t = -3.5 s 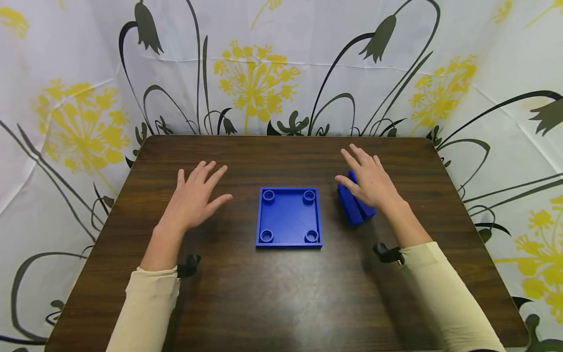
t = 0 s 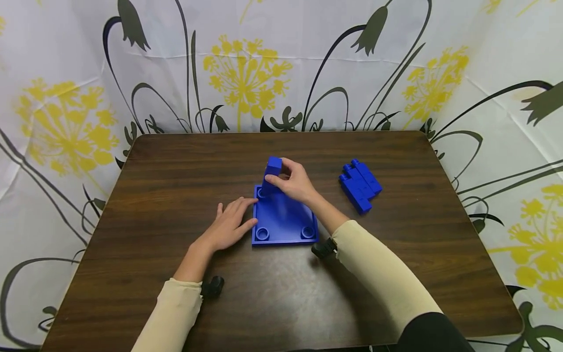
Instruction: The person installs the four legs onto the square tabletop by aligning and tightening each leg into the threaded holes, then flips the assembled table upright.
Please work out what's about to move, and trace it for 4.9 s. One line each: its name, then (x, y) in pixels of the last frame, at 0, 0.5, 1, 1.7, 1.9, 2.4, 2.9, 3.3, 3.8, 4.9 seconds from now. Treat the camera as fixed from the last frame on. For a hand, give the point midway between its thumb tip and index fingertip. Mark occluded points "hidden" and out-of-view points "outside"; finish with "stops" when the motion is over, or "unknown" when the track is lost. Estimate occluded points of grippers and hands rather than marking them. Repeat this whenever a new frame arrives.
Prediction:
blue square table leg: (272, 176) (264, 180) stops
right hand: (258, 172) (250, 175) (250, 170) (247, 175) stops

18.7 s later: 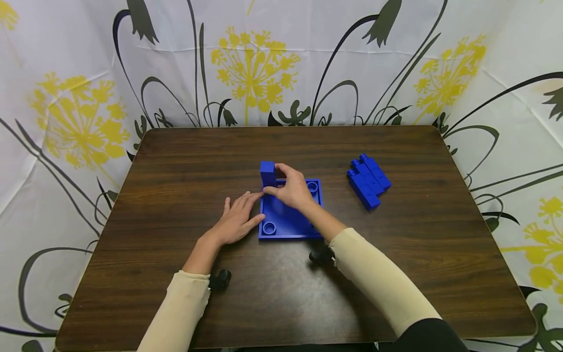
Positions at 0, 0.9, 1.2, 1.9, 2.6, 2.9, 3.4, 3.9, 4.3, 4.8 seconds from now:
blue square table leg: (364, 190) (364, 190) (362, 188) (358, 191) (363, 179) (363, 165) (324, 170) (317, 174) stops
right hand: (258, 177) (351, 190) (352, 195) (350, 197) (349, 178) (348, 161) (311, 165) (300, 171) stops

